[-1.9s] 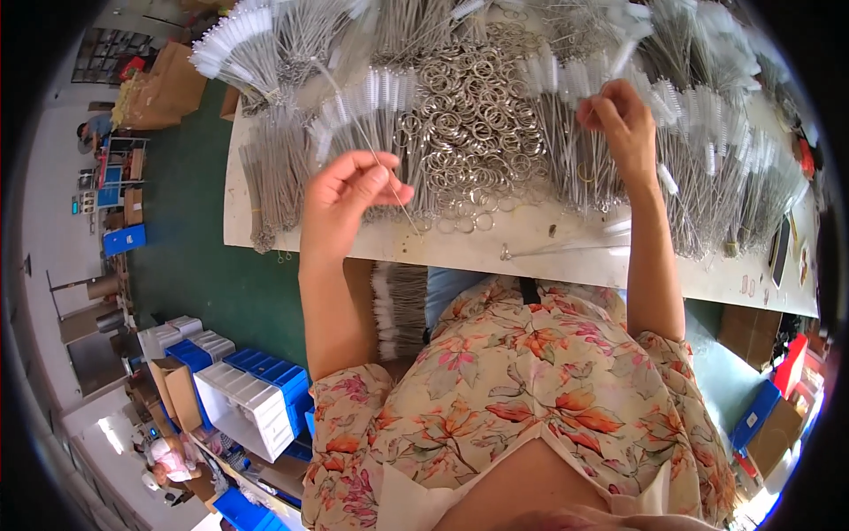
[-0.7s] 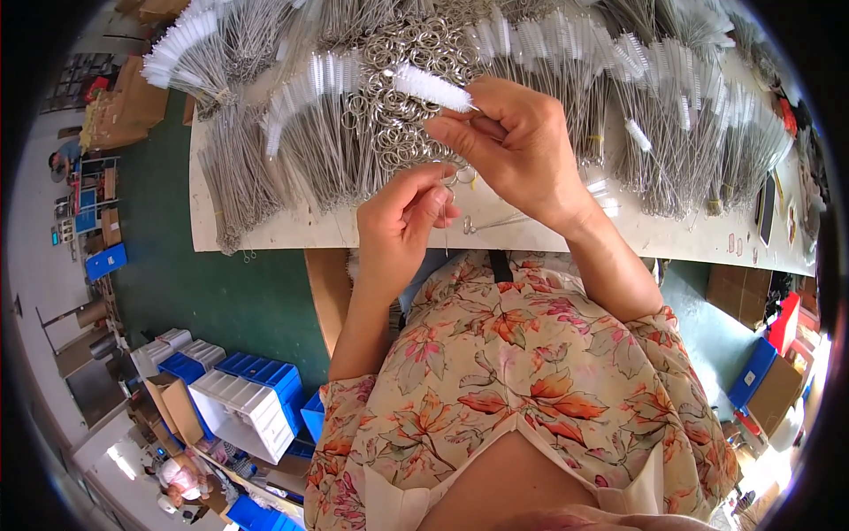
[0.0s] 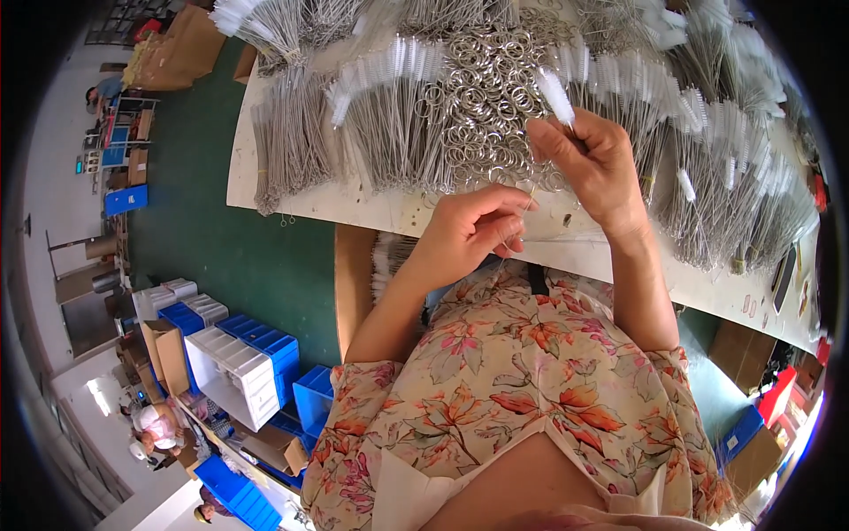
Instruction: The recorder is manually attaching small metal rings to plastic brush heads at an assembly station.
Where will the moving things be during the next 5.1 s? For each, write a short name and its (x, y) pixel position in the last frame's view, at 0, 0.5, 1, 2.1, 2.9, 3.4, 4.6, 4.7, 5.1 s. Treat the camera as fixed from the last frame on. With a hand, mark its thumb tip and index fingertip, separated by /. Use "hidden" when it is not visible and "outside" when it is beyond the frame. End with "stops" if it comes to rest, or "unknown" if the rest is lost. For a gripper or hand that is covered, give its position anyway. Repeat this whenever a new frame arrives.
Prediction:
bunch of white wire brushes: (570, 126) (725, 141) (686, 208) (804, 230) (810, 211) (808, 212) (581, 222) (626, 217) (589, 218)
thin wire brush: (515, 232) hidden hidden hidden hidden hidden (579, 220) hidden hidden
left hand: (518, 221)/(528, 207) (355, 104)/(353, 99) (343, 99)/(343, 98) (409, 110)/(428, 113) (440, 145)/(457, 154) (450, 150)/(466, 159) (596, 199)/(604, 178) (580, 201)/(592, 171) (575, 229)/(582, 183)
right hand: (532, 131)/(539, 143) (707, 140)/(710, 142) (694, 216)/(695, 214) (789, 207)/(791, 211) (795, 200)/(794, 206) (788, 200)/(790, 208) (633, 131)/(610, 128) (653, 139)/(632, 137) (580, 211)/(571, 222)

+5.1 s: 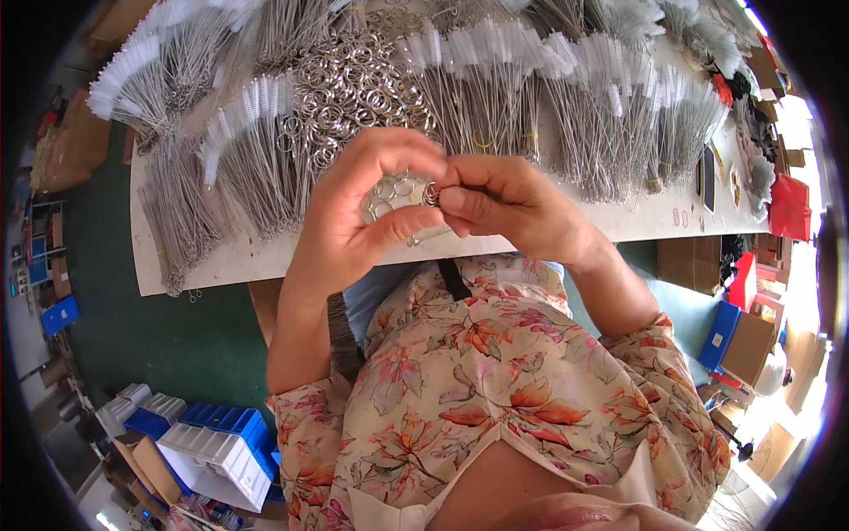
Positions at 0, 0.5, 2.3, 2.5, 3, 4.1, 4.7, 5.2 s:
ringed set of white wire brushes: (435, 235) (484, 221) (409, 244) (376, 185) (392, 199) (322, 318) hidden hidden
bunch of white wire brushes: (458, 202) (657, 247) (457, 217) (420, 174) (427, 195) (306, 338) hidden hidden
left hand: (443, 220)/(435, 169) (419, 236)/(401, 224) (391, 168)/(400, 123) (370, 136)/(377, 136) (368, 140)/(383, 144) (330, 302)/(330, 301) (385, 369)/(382, 367) (161, 318)/(161, 313)
right hand: (444, 198)/(440, 213) (601, 234)/(599, 229) (437, 174)/(423, 179) (436, 165)/(421, 167) (444, 169)/(428, 165) (382, 251)/(380, 246) (380, 258)/(375, 256) (422, 200)/(422, 195)

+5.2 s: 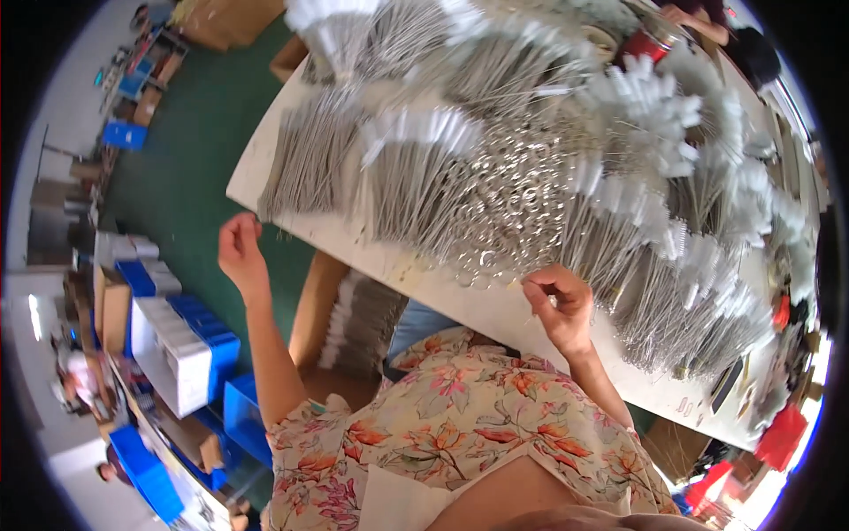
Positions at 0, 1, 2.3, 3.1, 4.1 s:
second set of white wire brushes: hidden hidden hidden (391, 45) (357, 113)
left hand: (247, 220)/(248, 216) (431, 8)/(424, 10) (487, 58)/(475, 56) (397, 83)/(403, 81) (350, 135)/(365, 143)
right hand: (527, 289)/(530, 286) (580, 280)/(583, 274) (621, 249)/(622, 243) (639, 115)/(645, 114) (730, 218)/(735, 222)

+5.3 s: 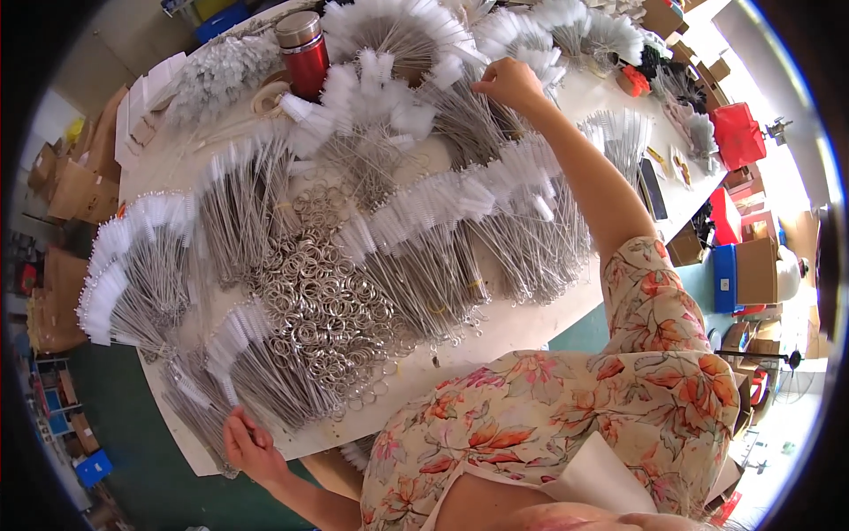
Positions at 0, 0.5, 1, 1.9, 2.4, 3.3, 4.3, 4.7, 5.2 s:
second set of white wire brushes: (212, 405) (219, 413) (377, 260) (556, 288) (552, 304) (498, 363) (442, 397) (480, 351) (476, 344)
small metal ring: hidden hidden hidden hidden (376, 379) (427, 418) (395, 422) (423, 380) (422, 383)
left hand: (229, 420)/(237, 409) (238, 428)/(247, 416) (385, 306)/(378, 290) (472, 381)/(465, 368) (394, 380)/(385, 376) (423, 421)/(419, 401) (390, 424)/(383, 402) (256, 408)/(249, 396) (192, 409)/(196, 418)
right hand: (477, 88)/(487, 84) (482, 44)/(491, 45) (408, 226)/(388, 251) (517, 338)/(515, 338) (493, 342)/(495, 340) (458, 418)/(443, 418) (416, 423)/(415, 421) (436, 370)/(431, 370) (437, 374)/(429, 373)

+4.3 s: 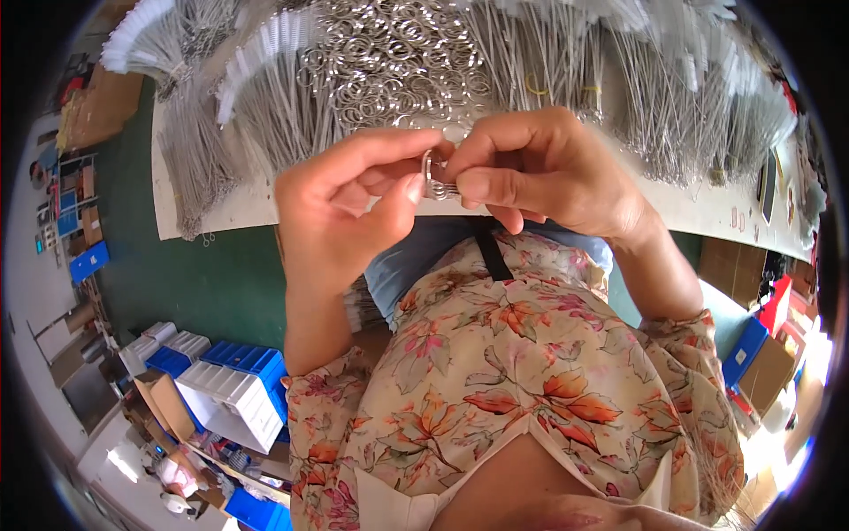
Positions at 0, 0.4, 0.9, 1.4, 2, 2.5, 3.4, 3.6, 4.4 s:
second set of white wire brushes: (517, 183) (566, 189) (563, 180) (573, 182) (555, 181) stops
small metal ring: (432, 173) (484, 178) (480, 182) (480, 182) (480, 182) (480, 182) (480, 182) (480, 182) hidden
second bunch of white wire brushes: hidden hidden hidden hidden outside (701, 78) (771, 120) (784, 114) (537, 220)
slender wire brush: hidden hidden (178, 168) (149, 120) (178, 132) (208, 146) (297, 138) (306, 142) (567, 128)
left hand: (419, 181)/(429, 131) (246, 140)/(247, 124) (185, 160)/(185, 172) (170, 144)/(175, 143) (259, 111)/(259, 116) (214, 173)/(215, 148) (286, 146)/(310, 136) (295, 143)/(319, 133) (550, 149)/(567, 133)
right hand: (464, 193)/(462, 195) (504, 179)/(500, 172) (500, 189)/(494, 178) (511, 192)/(499, 178) (483, 23)/(499, 20) (696, 80)/(700, 83) (759, 103)/(763, 108) (774, 105)/(776, 109) (592, 84)/(551, 74)

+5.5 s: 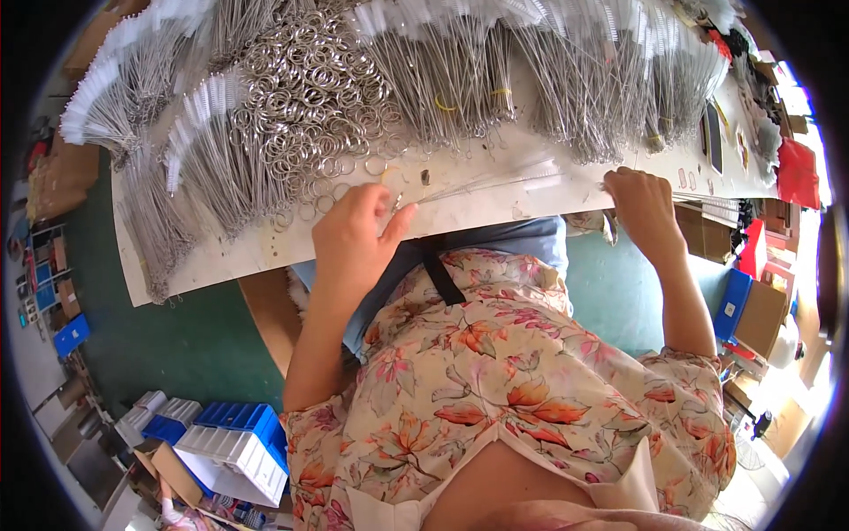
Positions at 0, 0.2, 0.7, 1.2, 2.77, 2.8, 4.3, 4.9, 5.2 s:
second set of white wire brushes: (480, 186) (468, 187) (442, 232) (446, 237) (416, 198) (415, 199) (391, 211) (386, 199) (387, 205)
small metal ring: (397, 203) (393, 199) (381, 224) (397, 215) (362, 151) (360, 152) (333, 153) (316, 144) (317, 153)
second bunch of white wire brushes: (679, 203) (592, 202) (483, 239) (490, 218) (427, 157) (427, 157) (408, 175) (401, 162) (400, 165)
slender wire brush: hidden hidden hidden hidden (521, 173) (521, 173) (514, 190) (520, 203) (522, 201)
left hand: (398, 209)/(384, 198) (392, 202)/(387, 204) (375, 236)/(386, 207) (387, 218)/(378, 170) (351, 167)/(352, 123) (350, 166)/(350, 123) (324, 172)/(318, 132) (302, 157)/(298, 118) (304, 165)/(296, 123)
right hand: (617, 188)/(614, 179) (535, 204)/(523, 194) (432, 255)/(422, 246) (438, 203)/(418, 212) (379, 150)/(377, 158) (377, 149)/(375, 157) (357, 163)/(362, 173) (507, 273)/(490, 265) (490, 272)/(477, 264)

